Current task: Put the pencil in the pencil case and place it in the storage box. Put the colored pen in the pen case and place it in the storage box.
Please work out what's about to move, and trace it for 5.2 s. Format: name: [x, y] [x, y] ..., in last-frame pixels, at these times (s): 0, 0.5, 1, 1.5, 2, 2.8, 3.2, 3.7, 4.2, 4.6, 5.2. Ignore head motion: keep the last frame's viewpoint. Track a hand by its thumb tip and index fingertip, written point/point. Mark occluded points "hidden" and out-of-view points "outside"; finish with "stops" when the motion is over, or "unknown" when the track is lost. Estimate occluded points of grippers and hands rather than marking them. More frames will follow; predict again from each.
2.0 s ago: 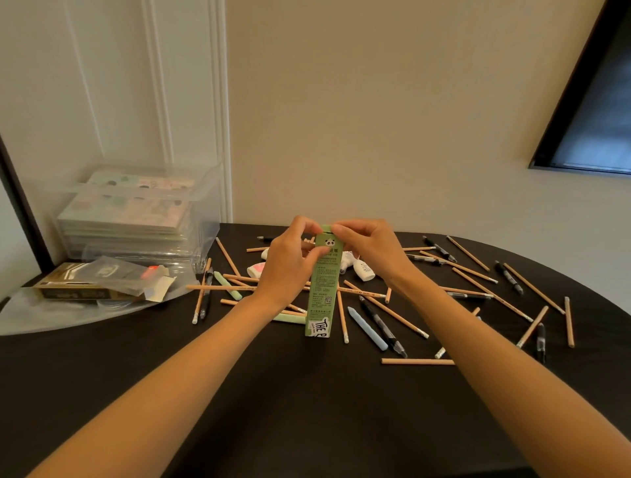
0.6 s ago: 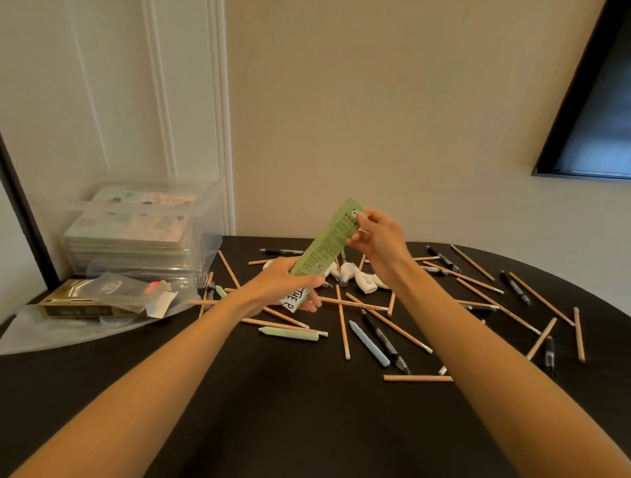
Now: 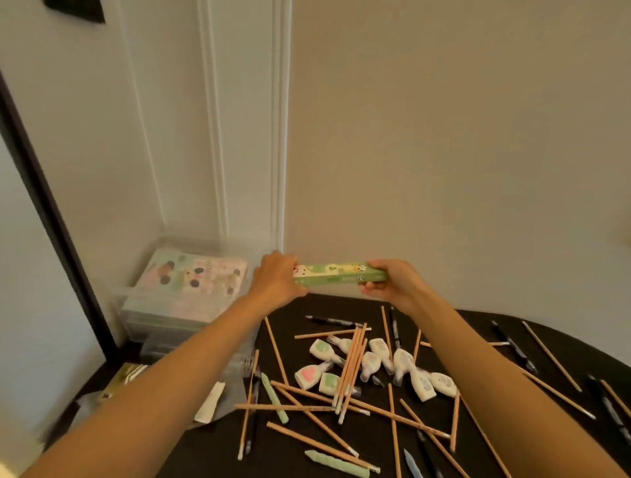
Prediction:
green cardboard pencil box: [333, 274] [281, 229] [261, 231] [210, 251] [204, 276] [202, 306] [209, 306] [207, 303] [199, 306] stops
clear plastic pen case: [164, 385] [164, 385] [164, 385] [164, 385] [164, 385] [164, 385] [164, 385] [164, 385] [164, 385] [164, 385] [186, 383]
left hand: [308, 287]/[300, 267] [260, 267]/[248, 274] [256, 273]/[252, 277] [208, 280]/[203, 288] [200, 285]/[193, 278] [216, 292]/[209, 287] [211, 289]/[200, 283] [208, 287]/[200, 274] [245, 265]/[244, 256] [229, 362]/[240, 346] [211, 398]/[226, 365]
right hand: [368, 264]/[362, 267] [316, 238]/[312, 237] [294, 238]/[291, 236] [241, 255]/[243, 250] [227, 283]/[223, 274] [231, 308]/[232, 300] [236, 287]/[240, 289] [242, 286]/[240, 292] [276, 279]/[268, 274] [297, 360]/[287, 350] [290, 403]/[284, 387]

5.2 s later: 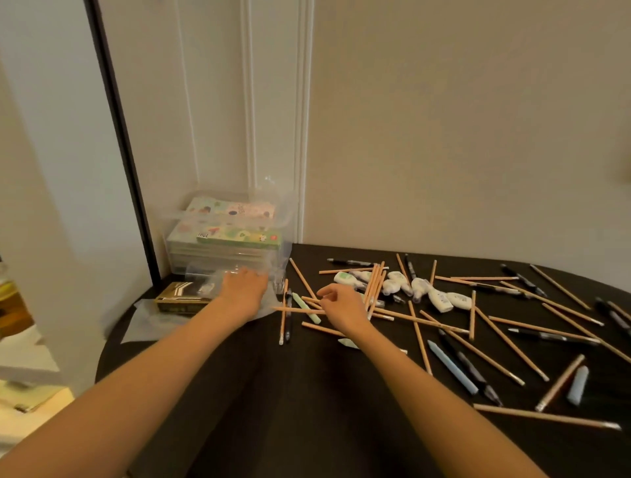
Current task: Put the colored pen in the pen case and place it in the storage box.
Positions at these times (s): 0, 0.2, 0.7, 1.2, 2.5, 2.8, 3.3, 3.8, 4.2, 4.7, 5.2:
clear plastic pen case: [232, 286] [286, 271] [356, 295] [357, 315] [328, 316] [329, 313] [321, 318] [278, 309] [265, 310] [275, 322] [322, 327]
pastel green pen: [348, 343] [348, 343] [348, 343] [348, 343] [362, 346] [394, 303] [361, 311] [301, 298] hidden hidden hidden
pastel green pen: [306, 307] [306, 307] [306, 307] [306, 307] [306, 307] [306, 307] [306, 307] [306, 307] [306, 310] [335, 300] [364, 307]
left hand: [255, 294]/[266, 272] [309, 286]/[306, 248] [345, 268]/[344, 279] [374, 299]/[382, 288] [360, 321]/[339, 285] [361, 320]/[342, 285] [361, 323]/[344, 283] [317, 302]/[297, 282] [299, 295]/[278, 287] [310, 314]/[290, 289] [362, 329]/[349, 296]
right hand: [324, 296]/[318, 289] [339, 311]/[327, 293] [391, 308]/[389, 299] [381, 315]/[371, 317] [375, 348]/[374, 342] [405, 301]/[399, 297] [367, 304]/[371, 295] [337, 294]/[331, 296] [309, 315]/[319, 313] [355, 291]/[351, 288] [386, 293]/[384, 288]

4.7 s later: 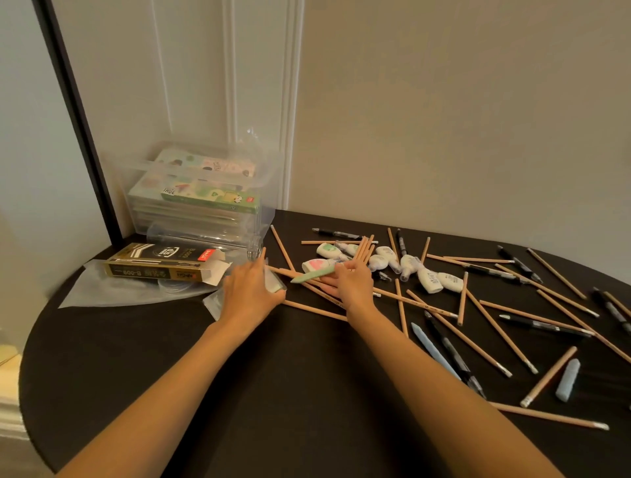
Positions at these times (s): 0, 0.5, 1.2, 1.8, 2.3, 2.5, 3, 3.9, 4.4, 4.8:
clear plastic pen case: [245, 294] [295, 302] [345, 320] [358, 312] [378, 311] [378, 312] [394, 310] [467, 331] [470, 325] [438, 317]
pastel green pen: hidden hidden [374, 327] [389, 320] [411, 326] [412, 323] [430, 322] [513, 345] [512, 341] [476, 325]
pastel green pen: [315, 273] [363, 293] [417, 345] [436, 332] [466, 338] [467, 336] [494, 336] [600, 365] [598, 359] [544, 340]
pastel blue pen: [435, 351] [435, 351] [435, 351] [435, 314] [432, 304] [423, 309] [436, 308] [513, 330] [512, 326] [473, 313]
pastel blue pen: [568, 379] [568, 379] [568, 379] [568, 379] [568, 379] [568, 379] [568, 379] [563, 388] [619, 327] [498, 303]
left hand: [284, 287]/[264, 258] [341, 307]/[329, 270] [390, 333]/[377, 286] [401, 327]/[389, 280] [426, 329]/[416, 280] [427, 327]/[419, 284] [443, 326]/[434, 291] [523, 351]/[508, 322] [525, 348]/[507, 289] [490, 332]/[472, 277]
right hand: [337, 265]/[333, 261] [371, 269]/[370, 263] [436, 332]/[435, 339] [447, 301]/[443, 302] [446, 281]/[447, 280] [437, 287]/[427, 291] [455, 300]/[439, 307] [556, 370]/[584, 370] [621, 333]/[621, 333] [526, 302]/[522, 307]

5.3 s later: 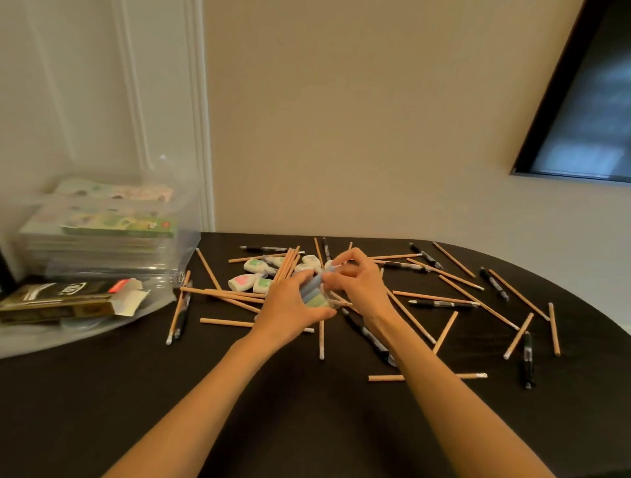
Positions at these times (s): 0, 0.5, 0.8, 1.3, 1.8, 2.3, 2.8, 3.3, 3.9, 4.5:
clear plastic pen case: [303, 299] [280, 314] [275, 319] [278, 312] [278, 313] [277, 312] [277, 313] [278, 310] [264, 222] [162, 154]
pastel green pen: [317, 305] [285, 321] [288, 319] [291, 311] [291, 313] [290, 313] [290, 314] [290, 313] [271, 231] [163, 163]
pastel green pen: [314, 300] [280, 315] [279, 319] [284, 312] [283, 313] [283, 313] [283, 314] [283, 312] [268, 225] [164, 156]
pastel blue pen: [311, 294] [276, 297] [272, 321] [275, 315] [274, 316] [274, 315] [275, 316] [275, 311] [263, 219] [163, 151]
pastel blue pen: [317, 280] [269, 294] [263, 322] [266, 316] [266, 316] [266, 316] [268, 316] [268, 310] [258, 211] [161, 140]
left hand: [336, 304]/[316, 262] [308, 296]/[278, 265] [280, 294]/[268, 271] [278, 293]/[260, 287] [279, 294]/[273, 289] [279, 295]/[269, 289] [278, 295]/[273, 285] [271, 293]/[265, 269] [264, 232]/[254, 225] [148, 152]/[139, 149]
right hand: [325, 272]/[330, 264] [315, 298]/[301, 291] [296, 291]/[280, 290] [296, 280]/[283, 281] [298, 284]/[282, 278] [288, 279]/[282, 278] [289, 284]/[284, 282] [291, 285]/[287, 282] [296, 221]/[293, 213] [183, 157]/[186, 150]

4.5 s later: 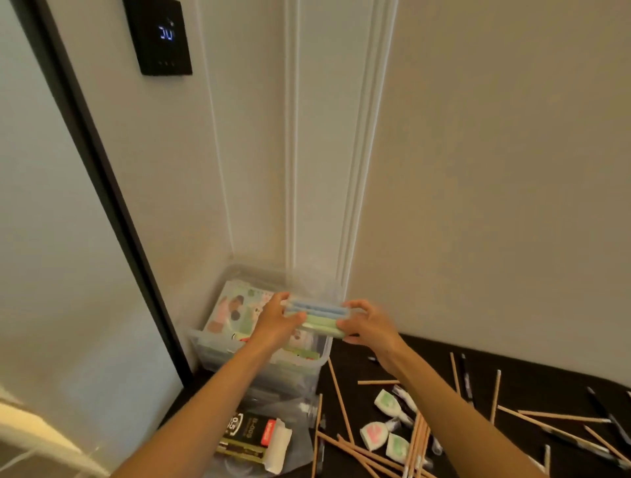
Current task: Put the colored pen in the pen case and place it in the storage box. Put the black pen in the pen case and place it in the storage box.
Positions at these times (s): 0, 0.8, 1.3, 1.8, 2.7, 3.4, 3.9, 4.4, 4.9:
clear plastic pen case: [317, 318] [298, 335] [298, 335] [304, 342] hidden hidden hidden hidden hidden
pastel green pen: [317, 329] [297, 344] [297, 344] [302, 351] hidden hidden hidden hidden hidden
pastel green pen: [318, 321] [298, 338] [298, 339] [303, 345] hidden hidden hidden hidden hidden
pastel blue pen: [318, 313] [301, 332] [300, 333] [306, 340] hidden hidden hidden hidden hidden
pastel blue pen: [318, 307] [301, 326] [301, 327] [307, 334] hidden hidden hidden hidden hidden
black and gold pen box: [246, 437] [246, 437] [246, 437] [246, 437] [245, 443] outside outside outside outside
left hand: [304, 310]/[293, 293] [284, 324]/[283, 323] [274, 319]/[276, 315] [306, 371]/[309, 370] [268, 448]/[283, 411] outside outside outside outside
right hand: [336, 323]/[339, 308] [320, 321]/[321, 323] [323, 318]/[315, 313] [355, 365]/[351, 347] [306, 452]/[294, 463] outside outside outside outside

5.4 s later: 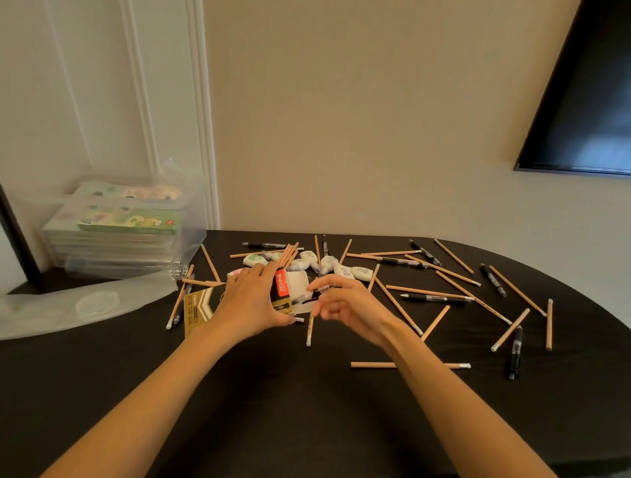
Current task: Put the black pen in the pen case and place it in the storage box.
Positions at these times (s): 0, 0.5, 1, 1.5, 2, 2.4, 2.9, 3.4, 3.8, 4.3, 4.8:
black and gold pen box: [240, 306] [230, 306] [199, 315] [122, 317] [69, 322] [84, 319] [123, 328] [206, 329] [227, 322] [235, 315] [242, 306]
black gel pen: [181, 307] hidden hidden hidden [186, 297] [194, 299] [240, 302] [309, 292] [303, 291] [302, 291] [297, 299]
left hand: [300, 314]/[282, 255] [294, 316]/[277, 260] [269, 326]/[255, 264] [205, 317]/[184, 270] [153, 305]/[121, 274] [166, 306]/[137, 271] [202, 317]/[176, 279] [271, 335]/[256, 278] [290, 331]/[275, 274] [296, 327]/[281, 270] [304, 321]/[292, 263]
right hand: [315, 296]/[305, 289] [289, 309]/[277, 306] [256, 319]/[248, 313] [211, 289]/[203, 285] [171, 308]/[182, 313] [191, 297]/[192, 301] [240, 317]/[237, 313] [295, 292]/[291, 290] [300, 285]/[296, 282] [298, 292]/[304, 280] [302, 297]/[297, 293]

